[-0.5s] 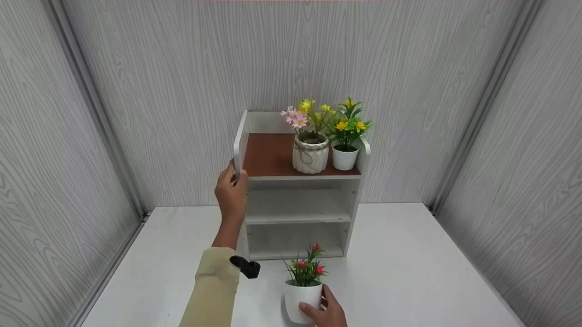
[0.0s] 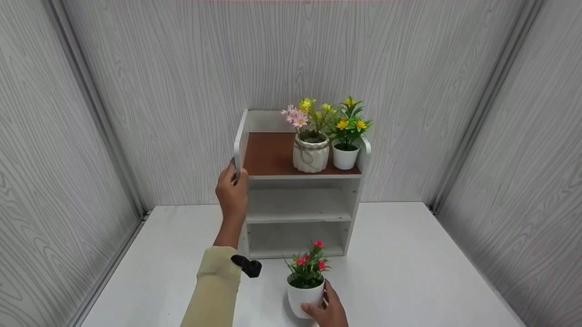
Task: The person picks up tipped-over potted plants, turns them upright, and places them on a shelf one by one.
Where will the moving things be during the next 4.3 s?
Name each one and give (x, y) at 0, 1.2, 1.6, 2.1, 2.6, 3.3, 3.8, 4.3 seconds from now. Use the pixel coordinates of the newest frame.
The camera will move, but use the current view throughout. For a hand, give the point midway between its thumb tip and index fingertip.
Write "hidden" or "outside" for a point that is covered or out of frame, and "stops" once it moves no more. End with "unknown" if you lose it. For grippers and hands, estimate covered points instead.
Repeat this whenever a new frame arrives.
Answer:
white pot with red flowers: (306, 290) (306, 290) (308, 288) (309, 282) (309, 260) (289, 217) (279, 188) (271, 170)
right hand: (308, 284) (308, 283) (309, 280) (312, 275) (313, 251) (294, 212) (284, 180) (276, 161)

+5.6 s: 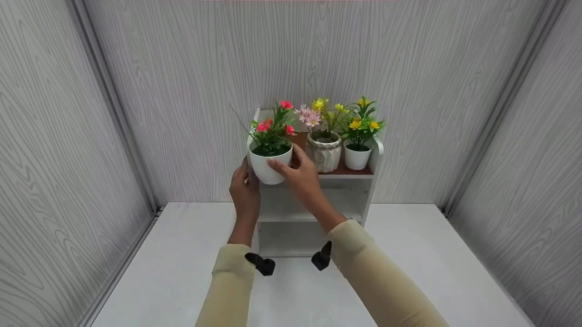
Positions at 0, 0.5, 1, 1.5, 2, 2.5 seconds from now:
right hand: (274, 146) (276, 143) (280, 140) (283, 140) (286, 143) (303, 174)

